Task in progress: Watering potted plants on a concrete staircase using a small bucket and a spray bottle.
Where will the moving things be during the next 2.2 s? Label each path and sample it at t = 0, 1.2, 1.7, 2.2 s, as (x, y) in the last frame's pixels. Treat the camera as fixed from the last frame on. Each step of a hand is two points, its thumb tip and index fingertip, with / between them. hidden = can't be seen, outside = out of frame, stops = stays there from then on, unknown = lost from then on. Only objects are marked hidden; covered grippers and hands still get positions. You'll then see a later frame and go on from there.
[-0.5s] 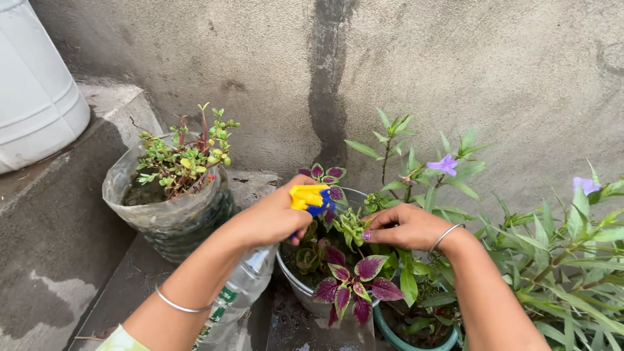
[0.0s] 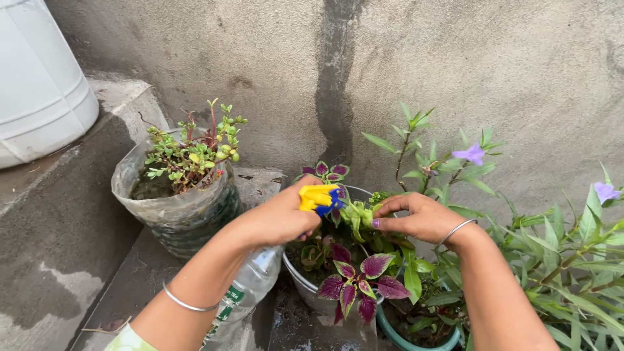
clear spray bottle with yellow and blue nozzle: (253, 279) (253, 281) (247, 272) (245, 263)
left hand: (315, 224)/(327, 196) (318, 225)/(330, 201) (307, 214)/(311, 185) (301, 209)/(305, 187)
right hand: (377, 226)/(377, 220) (365, 249)/(361, 235) (366, 245)/(363, 231) (365, 241)/(362, 224)

